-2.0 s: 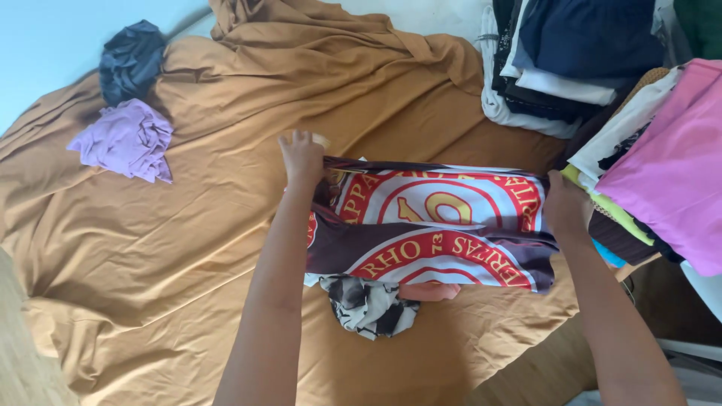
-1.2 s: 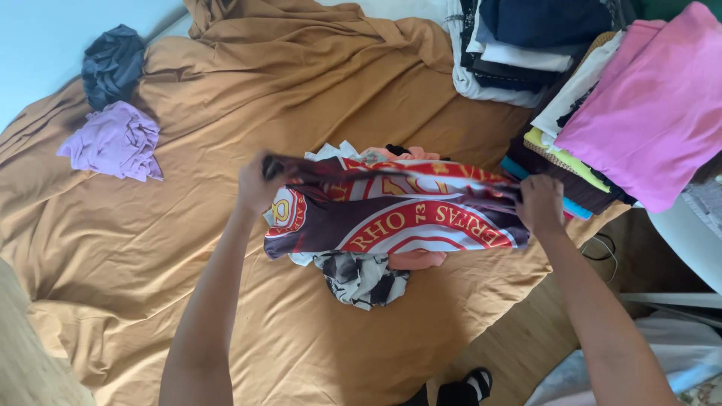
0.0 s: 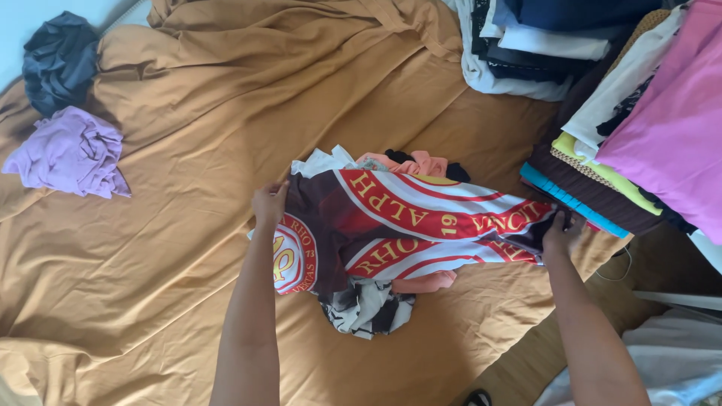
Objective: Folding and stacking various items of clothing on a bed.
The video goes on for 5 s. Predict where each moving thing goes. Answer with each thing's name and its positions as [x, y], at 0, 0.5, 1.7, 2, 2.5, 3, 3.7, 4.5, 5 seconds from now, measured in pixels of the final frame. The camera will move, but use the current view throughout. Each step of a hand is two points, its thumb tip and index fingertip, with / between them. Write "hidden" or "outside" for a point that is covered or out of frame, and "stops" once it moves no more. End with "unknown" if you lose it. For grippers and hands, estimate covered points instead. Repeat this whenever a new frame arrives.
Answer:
maroon, red and white printed T-shirt: [408, 223] [399, 222] [399, 222] [403, 223] [403, 224] [400, 221] [403, 222] [403, 218] [359, 234]
left hand: [288, 183]/[283, 186] [237, 188]/[242, 189] [291, 234]/[292, 219] [284, 192]/[286, 197] [244, 194]/[239, 183] [276, 201]/[272, 205] [271, 222]/[269, 227] [293, 240]/[293, 239] [344, 213]/[349, 206]
right hand: [563, 208]/[572, 208] [569, 210]/[568, 209] [467, 224]/[471, 218] [466, 238]/[466, 223] [464, 240]/[466, 229] [503, 240]/[513, 221] [556, 223]/[550, 225] [539, 221]/[545, 217] [412, 216]/[421, 191]

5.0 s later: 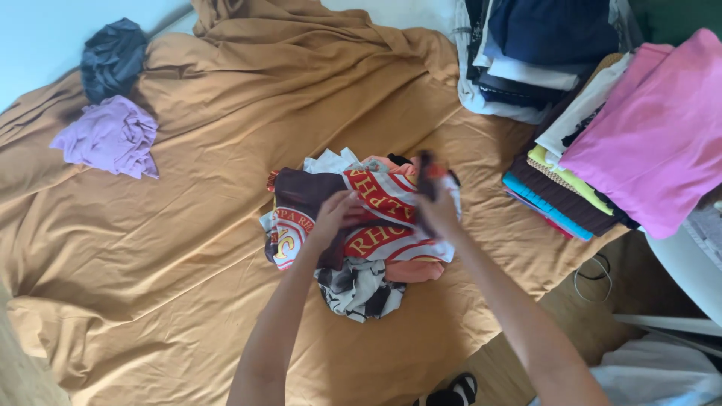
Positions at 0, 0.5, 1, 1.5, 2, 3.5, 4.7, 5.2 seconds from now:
maroon, red and white printed T-shirt: [363, 214] [352, 218] [352, 220] [339, 216] [331, 216] [388, 197] [394, 188] [392, 190]
left hand: [352, 193]/[356, 190] [292, 202]/[294, 196] [302, 228]/[285, 234] [276, 230]/[277, 227] [335, 193]/[344, 198] [337, 208]/[332, 214] [352, 205]/[341, 214] [343, 201]/[339, 213]
right hand: [411, 199]/[420, 180] [399, 215]/[412, 189] [403, 207]/[415, 207] [386, 203]/[401, 188] [364, 200]/[362, 196] [423, 183]/[439, 180] [444, 150]/[445, 150] [445, 166]/[450, 169]

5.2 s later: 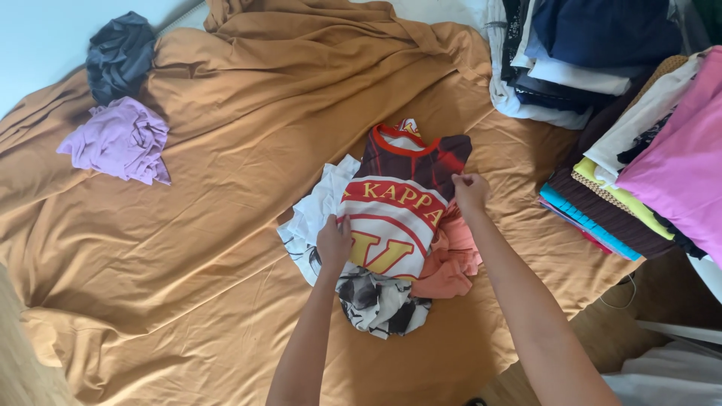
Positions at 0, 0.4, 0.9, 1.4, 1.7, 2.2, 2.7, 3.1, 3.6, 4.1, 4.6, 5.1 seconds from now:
maroon, red and white printed T-shirt: [398, 203] [399, 209] [399, 214] [399, 211] [401, 204] [400, 205] [414, 203] [438, 207] [483, 157] [521, 128] [506, 93] outside
left hand: [347, 216]/[343, 228] [417, 253]/[401, 209] [419, 268]/[401, 224] [417, 270]/[401, 221] [414, 262]/[394, 222] [352, 233]/[344, 235] [371, 213]/[358, 202] [379, 187]/[369, 190] [405, 111]/[393, 120] [463, 30]/[446, 53] outside outside
right hand: [453, 177]/[458, 179] [433, 178]/[432, 173] [382, 161]/[395, 153] [404, 153]/[414, 150] [429, 127]/[433, 116] [426, 218]/[437, 205] [427, 241]/[416, 246] [496, 218]/[494, 227] [553, 171]/[584, 94] [573, 61]/outside outside outside

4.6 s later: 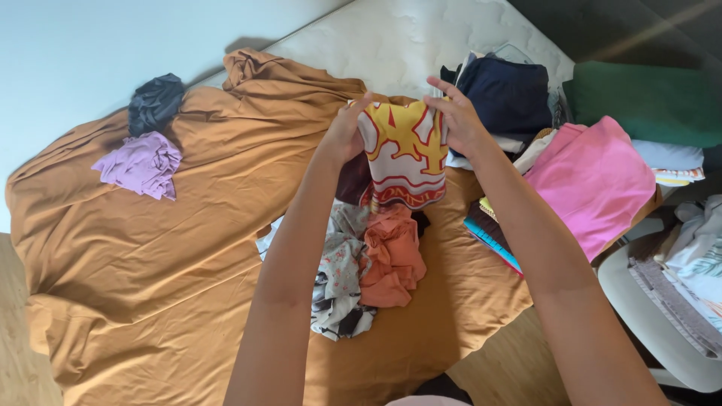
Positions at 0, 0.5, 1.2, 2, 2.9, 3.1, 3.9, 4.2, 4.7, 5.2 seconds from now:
maroon, red and white printed T-shirt: [400, 152] [400, 105] [387, 188] [406, 105] [392, 213] [392, 222] [388, 239] [391, 237] [405, 238] [400, 247]
left hand: [370, 94]/[362, 104] [367, 89]/[374, 95] [383, 195]/[383, 189] [386, 103]/[383, 94] [372, 245]/[369, 242] [368, 264]/[359, 257] [368, 199]/[354, 206] [386, 207]/[380, 201] [420, 206]/[407, 201] [373, 216]/[365, 216]
right hand: [429, 100]/[433, 80] [440, 64]/[433, 55] [409, 191]/[402, 200] [441, 81]/[448, 59] [408, 245]/[424, 231] [399, 265]/[413, 255] [405, 205]/[420, 203] [421, 201]/[420, 201] [432, 217]/[427, 225] [429, 214]/[432, 220]

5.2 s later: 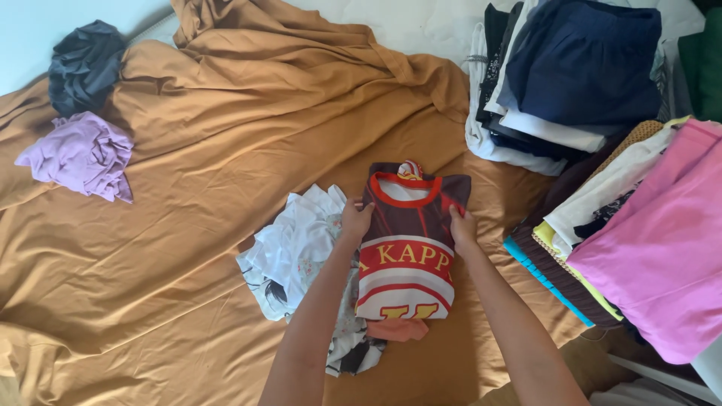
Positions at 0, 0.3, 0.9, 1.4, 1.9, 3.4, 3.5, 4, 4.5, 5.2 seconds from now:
maroon, red and white printed T-shirt: [408, 245] [405, 254] [407, 244] [409, 241] [411, 242] [407, 243] [412, 248] [432, 246] [434, 278] [410, 207]
left hand: [374, 205]/[364, 201] [390, 209]/[369, 186] [403, 249]/[411, 216] [392, 209]/[388, 196] [396, 213]/[393, 207] [379, 203]/[368, 191] [369, 232]/[365, 208] [466, 251]/[463, 204] [450, 256]/[435, 238] [403, 192]/[401, 165]
right hand: [448, 204]/[452, 209] [435, 210]/[432, 179] [414, 235]/[413, 228] [428, 192]/[451, 172] [405, 191]/[438, 186] [471, 224]/[479, 217] [472, 238]/[480, 231] [451, 232]/[459, 215] [464, 289]/[465, 263] [430, 241]/[429, 237]

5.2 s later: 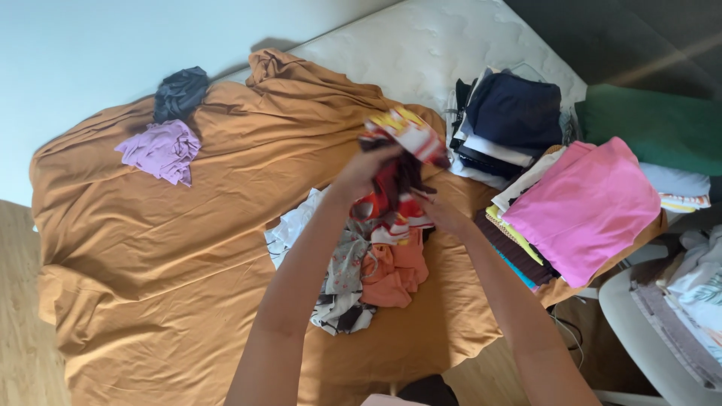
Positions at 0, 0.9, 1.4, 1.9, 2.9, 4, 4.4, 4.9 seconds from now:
maroon, red and white printed T-shirt: [399, 175] [362, 113] [388, 218] [390, 207] [395, 209] [394, 217] stops
left hand: [396, 150]/[395, 143] [246, 84]/[240, 73] [283, 275]/[275, 263] [299, 221]/[291, 215] [277, 217]/[276, 223] [288, 215]/[287, 214] [280, 234]/[282, 226] [282, 225]/[282, 219]
right hand: [411, 206]/[410, 208] [510, 154]/[518, 149] [478, 312]/[484, 308] [468, 262]/[483, 260] [463, 259]/[481, 246] [331, 198]/[330, 196] [342, 219]/[334, 203] [349, 220]/[342, 214]

